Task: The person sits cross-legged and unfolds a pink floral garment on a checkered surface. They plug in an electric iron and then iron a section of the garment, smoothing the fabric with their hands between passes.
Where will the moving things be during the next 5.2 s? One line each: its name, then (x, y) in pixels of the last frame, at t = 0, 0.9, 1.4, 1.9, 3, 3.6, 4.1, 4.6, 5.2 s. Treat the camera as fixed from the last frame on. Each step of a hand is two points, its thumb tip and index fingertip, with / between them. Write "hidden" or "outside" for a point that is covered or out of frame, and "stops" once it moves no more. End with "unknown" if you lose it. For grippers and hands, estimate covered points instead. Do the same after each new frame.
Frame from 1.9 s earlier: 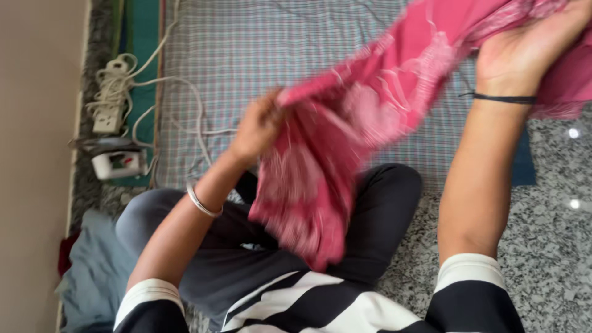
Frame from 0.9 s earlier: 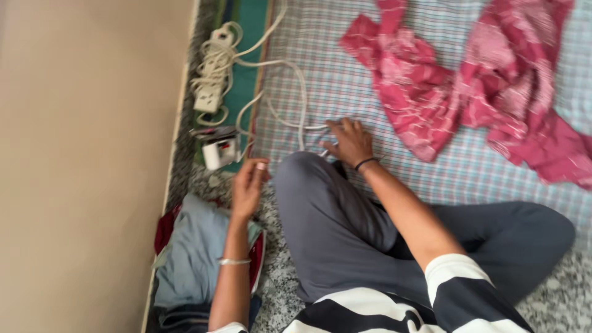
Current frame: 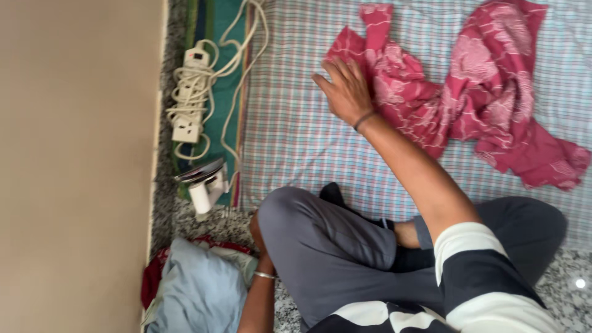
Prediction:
pink floral garment: (462, 102) (451, 126) (459, 129) (434, 129) (487, 214) (470, 39) (420, 60) (417, 74) (390, 78)
left hand: (279, 210)/(277, 208) (382, 157)/(363, 135) (345, 135)/(343, 133) (348, 148)/(333, 117) (418, 257)/(451, 233) outside (349, 119)/(359, 108) (333, 128)/(338, 121) (328, 136)/(310, 113)
right hand: (334, 86)/(317, 71) (417, 181)/(416, 176) (563, 152)/(573, 157) (460, 141)/(461, 139) outside/(564, 325) outside (543, 85)/(544, 89) (549, 138)/(544, 126) (488, 126)/(502, 124)

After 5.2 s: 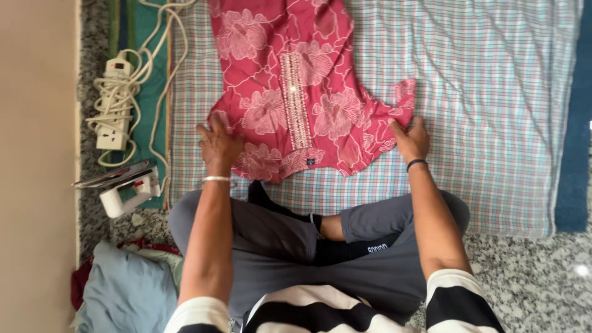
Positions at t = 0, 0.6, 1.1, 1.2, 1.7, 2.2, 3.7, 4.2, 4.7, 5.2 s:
pink floral garment: (294, 83) (347, 78) (305, 73) (300, 64) stops
white electric iron: (125, 188) (125, 188) (125, 188) (125, 188) (125, 188) (125, 188) outside outside (188, 150) (191, 155)
white power cord: (171, 79) (171, 79) (171, 79) (171, 79) (156, 84) (168, 76) (128, 302) (146, 255) (142, 258) (135, 169)
left hand: (244, 144)/(223, 122) (232, 113)/(214, 92) (220, 109)/(211, 100) (211, 99)/(196, 83) (200, 97)/(186, 88) (186, 82)/(188, 89) outside outside/(8, 292) (201, 179)/(182, 164) (133, 163)/(135, 162)
right hand: (395, 123)/(409, 120) (486, 91)/(479, 77) (328, 149)/(329, 139) (304, 156)/(305, 144) (297, 151)/(299, 139) (299, 154)/(301, 142) (137, 331)/outside (168, 217)/(165, 220) (182, 154)/(189, 153) (195, 171)/(205, 161)

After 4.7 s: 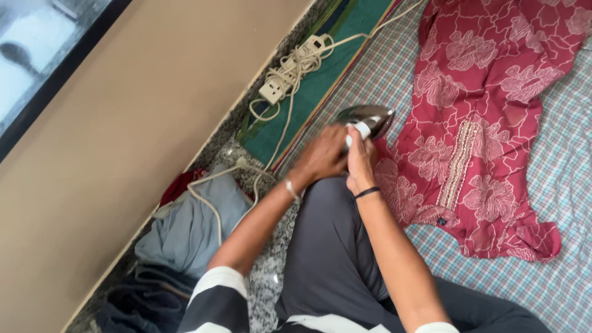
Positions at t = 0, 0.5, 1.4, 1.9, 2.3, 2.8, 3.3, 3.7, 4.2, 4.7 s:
white electric iron: (363, 126) (349, 131) (348, 135) (362, 97) stops
white power strip wrapped in cable: (292, 69) (292, 69) (292, 69) (292, 69) (292, 69) (292, 69) (284, 78) (276, 105) (300, 113) (298, 127)
white power cord: (254, 176) (293, 109) (259, 129) (259, 175) (301, 128) (304, 119) (302, 115) (309, 119) (301, 165) (288, 173)
left hand: (348, 153)/(346, 132) (294, 104)/(292, 104) (246, 84)/(252, 89) (284, 113)/(287, 109) (300, 127)/(302, 120) (301, 126)/(297, 114) (290, 113)/(262, 91) (258, 126)/(255, 122) (298, 163)/(286, 134) (235, 151)/(262, 148)
right hand: (351, 126)/(344, 128) (339, 144)/(345, 142) (343, 156)/(344, 147) (351, 110)/(361, 115) (345, 108)/(372, 108) (301, 127)/(310, 119) (299, 117)/(297, 112) (312, 122)/(307, 109) (303, 133)/(313, 129) (316, 131)/(317, 130)

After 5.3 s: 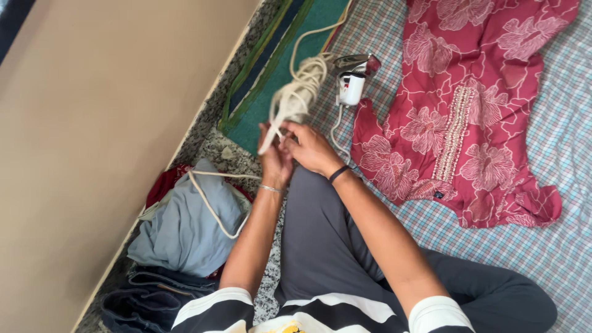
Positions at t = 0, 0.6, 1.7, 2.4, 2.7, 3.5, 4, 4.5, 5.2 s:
white power strip wrapped in cable: (298, 95) (294, 102) (259, 114) (202, 169) (228, 158) (241, 124) (274, 70) (296, 36) (271, 110)
white power cord: (236, 176) (236, 176) (236, 176) (279, 129) (276, 132) (252, 194) stops
left hand: (261, 128)/(276, 123) (245, 128)/(273, 123) (230, 136)/(237, 126) (182, 211)/(169, 184) (230, 214)/(208, 185) (244, 186)/(250, 186) (253, 141)/(235, 116) (266, 95)/(235, 38) (260, 119)/(315, 103)
right hand: (282, 140)/(276, 123) (267, 173)/(259, 129) (279, 132)/(285, 103) (268, 134)/(257, 106) (275, 139)/(277, 118) (270, 105)/(250, 65) (298, 84)/(325, 52) (336, 52)/(362, 48) (379, 57)/(375, 29)

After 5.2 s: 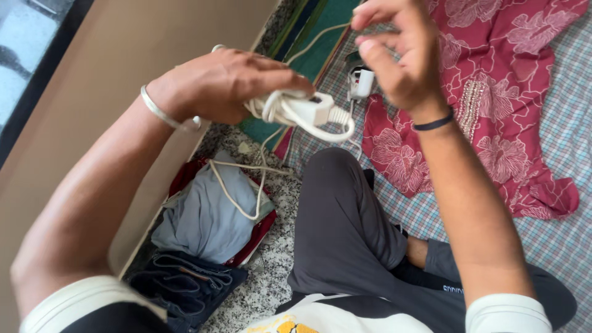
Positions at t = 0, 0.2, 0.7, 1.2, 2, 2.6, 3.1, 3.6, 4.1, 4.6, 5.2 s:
white power strip wrapped in cable: (273, 97) (242, 79) (225, 85) (213, 96) (240, 126) (222, 128) (242, 150) (253, 122) (240, 69) (246, 86) (230, 112)
white power cord: (262, 168) (262, 168) (278, 126) (285, 122) (291, 120) (278, 133) (313, 130) (313, 130) (301, 119) (303, 102) (295, 108)
left hand: (263, 107)/(314, 88) (249, 118)/(295, 135) (210, 107)/(258, 150) (191, 125)/(250, 160) (226, 106)/(218, 85) (196, 124)/(205, 110) (223, 152)/(233, 139) (267, 163)/(231, 117) (256, 73)/(242, 61) (250, 104)/(245, 78) (208, 117)/(235, 97)
right hand: (372, 43)/(367, 16) (333, 63)/(322, 54) (269, 102)/(264, 78) (283, 123)/(286, 111) (286, 101)/(294, 108) (280, 123)/(276, 94) (240, 177)/(253, 122) (244, 113)/(262, 77) (290, 125)/(292, 100) (299, 96)/(296, 88) (290, 113)/(292, 106)

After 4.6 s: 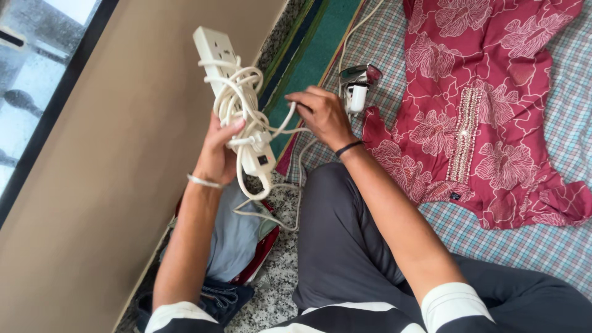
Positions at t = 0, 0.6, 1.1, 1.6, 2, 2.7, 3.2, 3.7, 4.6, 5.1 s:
white electric iron: (357, 88) (357, 88) (357, 86) (390, 66) (388, 73) stops
white power strip wrapped in cable: (236, 102) (222, 128) (170, 135) (187, 115) (199, 112) (256, 110) (311, 44) (297, 59) (279, 69) (278, 69)
white power cord: (294, 116) (284, 123) (278, 189) (278, 189) (278, 189) (278, 189) (297, 139) (241, 148) (250, 153) (300, 115)
left hand: (240, 121)/(236, 94) (201, 135)/(227, 113) (215, 157)/(170, 134) (230, 148)/(190, 118) (240, 134)/(202, 111) (274, 140)/(253, 111) (311, 153)/(298, 129) (239, 168)/(236, 170) (255, 160)/(238, 160) (278, 114)/(254, 91)
right hand: (292, 107)/(289, 99) (283, 126)/(285, 118) (342, 98)/(356, 100) (377, 84)/(395, 82) (325, 139)/(329, 125) (302, 151)/(300, 132) (330, 79)/(333, 68) (286, 84)/(296, 85) (288, 101)/(284, 88) (321, 125)/(307, 115)

